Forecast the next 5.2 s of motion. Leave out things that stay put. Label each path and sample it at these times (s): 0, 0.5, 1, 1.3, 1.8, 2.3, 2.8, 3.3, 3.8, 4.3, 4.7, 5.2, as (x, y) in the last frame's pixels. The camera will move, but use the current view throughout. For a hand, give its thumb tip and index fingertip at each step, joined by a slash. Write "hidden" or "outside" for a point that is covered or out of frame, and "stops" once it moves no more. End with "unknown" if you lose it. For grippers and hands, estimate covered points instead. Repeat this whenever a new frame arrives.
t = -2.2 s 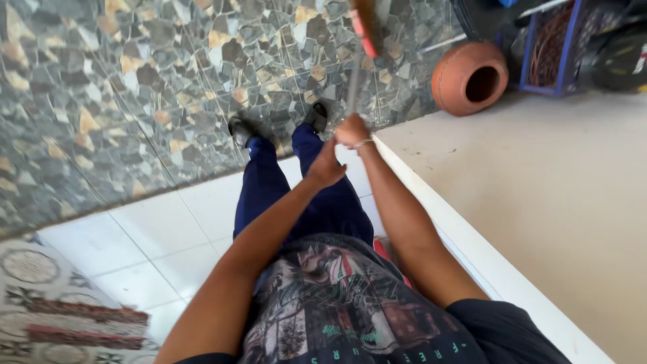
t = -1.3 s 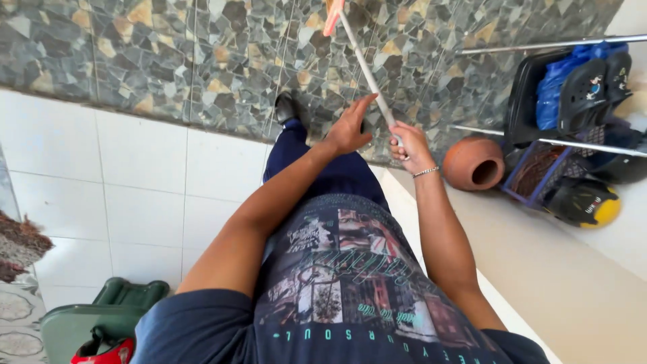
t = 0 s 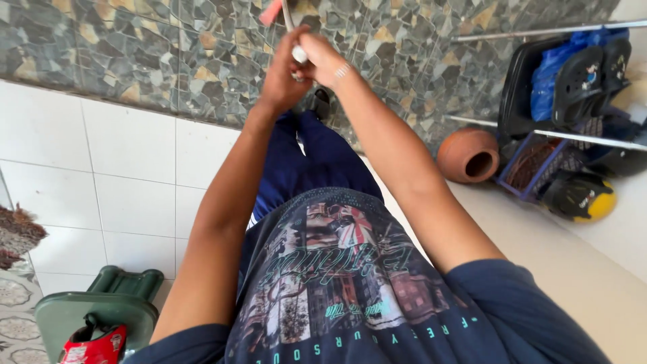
broom with grey handle and pink head: (287, 18) (305, 8) outside outside outside outside outside outside outside outside outside outside
left hand: (312, 74)/(304, 31) (356, 60)/(344, 53) outside outside outside outside outside outside outside outside outside outside
right hand: (295, 36)/(288, 48) (348, 65)/(340, 55) (296, 7)/(296, 16) outside outside outside outside outside outside outside outside outside

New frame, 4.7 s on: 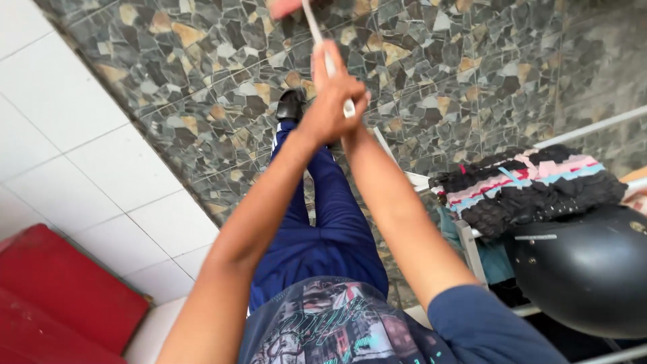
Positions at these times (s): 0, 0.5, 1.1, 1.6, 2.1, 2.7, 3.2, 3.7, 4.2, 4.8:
broom with grey handle and pink head: (313, 26) (397, 60) (449, 74) outside (374, 60) outside outside outside outside outside
left hand: (366, 101)/(354, 105) (407, 142)/(381, 159) (458, 106)/(452, 105) (461, 114)/(443, 114) (399, 119)/(399, 117) outside outside outside outside outside
right hand: (315, 48)/(320, 45) (358, 91)/(371, 88) (420, 81)/(424, 86) (401, 26)/(401, 33) (366, 80)/(368, 65) outside outside outside outside outside

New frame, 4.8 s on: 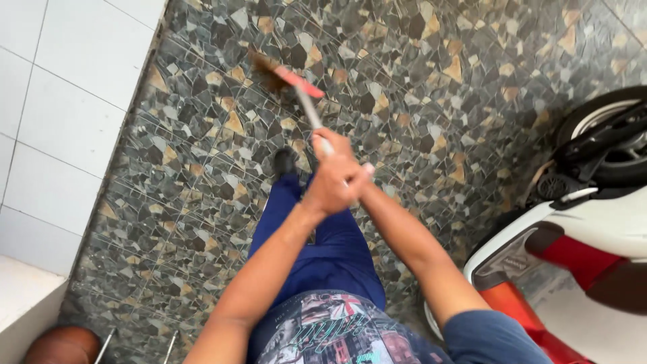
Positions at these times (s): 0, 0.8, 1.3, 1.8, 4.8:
broom with grey handle and pink head: (309, 109) outside outside outside hidden
left hand: (368, 174)/(356, 183) (341, 23)/(323, 43) outside outside outside
right hand: (314, 137)/(314, 136) (289, 39)/(289, 36) outside outside unknown

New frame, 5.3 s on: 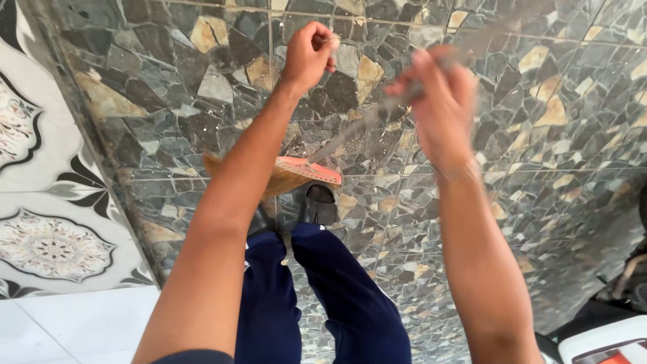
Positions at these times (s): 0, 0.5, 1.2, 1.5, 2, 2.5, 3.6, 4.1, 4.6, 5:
broom with grey handle and pink head: (369, 119) (351, 97) (334, 77) (332, 68) (328, 78) (319, 84) (327, 95) (323, 97) (331, 98) (334, 103)
small scraps of litter: (334, 41) (332, 24) (342, 54) (340, 44) hidden hidden hidden hidden hidden hidden
left hand: (335, 40)/(331, 41) (336, 22)/(327, 25) (343, 53)/(336, 55) (340, 45)/(335, 46) (345, 43)/(343, 47) (341, 45)/(342, 54) (355, 62)/(357, 68) (353, 50)/(356, 75) (360, 41)/(360, 75) (364, 45)/(360, 83)

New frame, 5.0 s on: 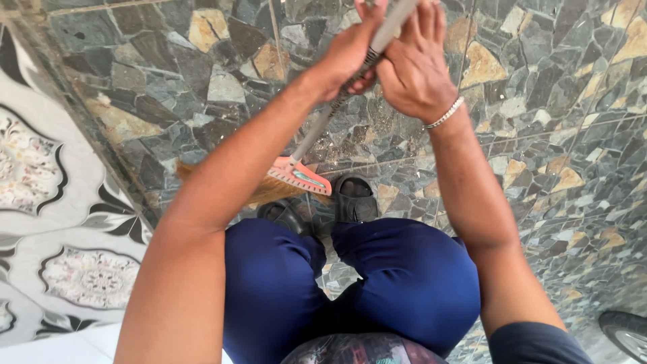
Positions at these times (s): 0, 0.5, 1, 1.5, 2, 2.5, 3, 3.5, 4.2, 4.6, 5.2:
broom with grey handle and pink head: (349, 83) (360, 86) (380, 102) (387, 131) (406, 218) (388, 194) (371, 208) (378, 186) (362, 187) (366, 178) (459, 302)
left hand: (373, 2)/(376, 52) (398, 12)/(411, 30) outside/(350, 12) (329, 4)/(321, 35) (298, 148)/(276, 158) (273, 141)/(272, 152) (245, 140)/(256, 144) (236, 101)/(224, 107) (168, 124)/(183, 133) unknown
right hand: (385, 55)/(377, 38) (435, 32)/outside outside/(489, 14) (567, 44)/(521, 79) (643, 179)/(591, 202) outside/(634, 187) (597, 213)/(560, 216) (615, 169)/(576, 184) (586, 166)/(544, 174) (566, 121)/(542, 156) outside

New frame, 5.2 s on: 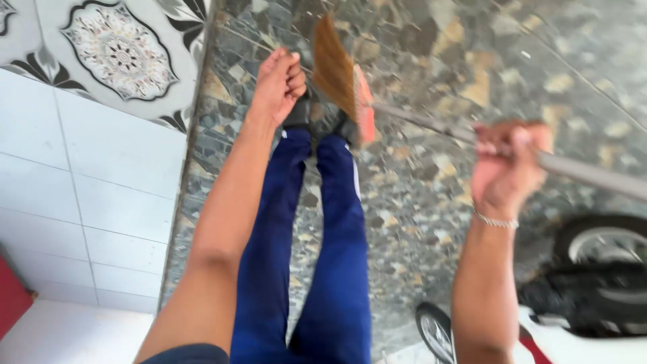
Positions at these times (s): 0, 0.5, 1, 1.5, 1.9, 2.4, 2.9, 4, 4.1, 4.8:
broom with grey handle and pink head: (440, 127) (446, 327) (425, 271) (410, 264) (402, 264) (374, 224) (415, 274) (325, 270) (296, 305) (222, 286)
left hand: (294, 56)/(281, 64) (355, 152)/(330, 173) (389, 266)/(382, 286) (362, 280)/(356, 301) (362, 295)/(352, 316) (346, 282)/(339, 305) (354, 284)/(342, 304) (301, 287)/(302, 306) (291, 294)/(295, 313) (230, 306)/(245, 316)
right hand: (522, 136)/(516, 149) outside/(459, 333) (423, 348)/(422, 340) (423, 349)/(433, 336) (421, 348)/(427, 339) (391, 271)/(389, 262) (429, 343)/(425, 329) outside/(423, 355) outside (257, 287)/(265, 290)

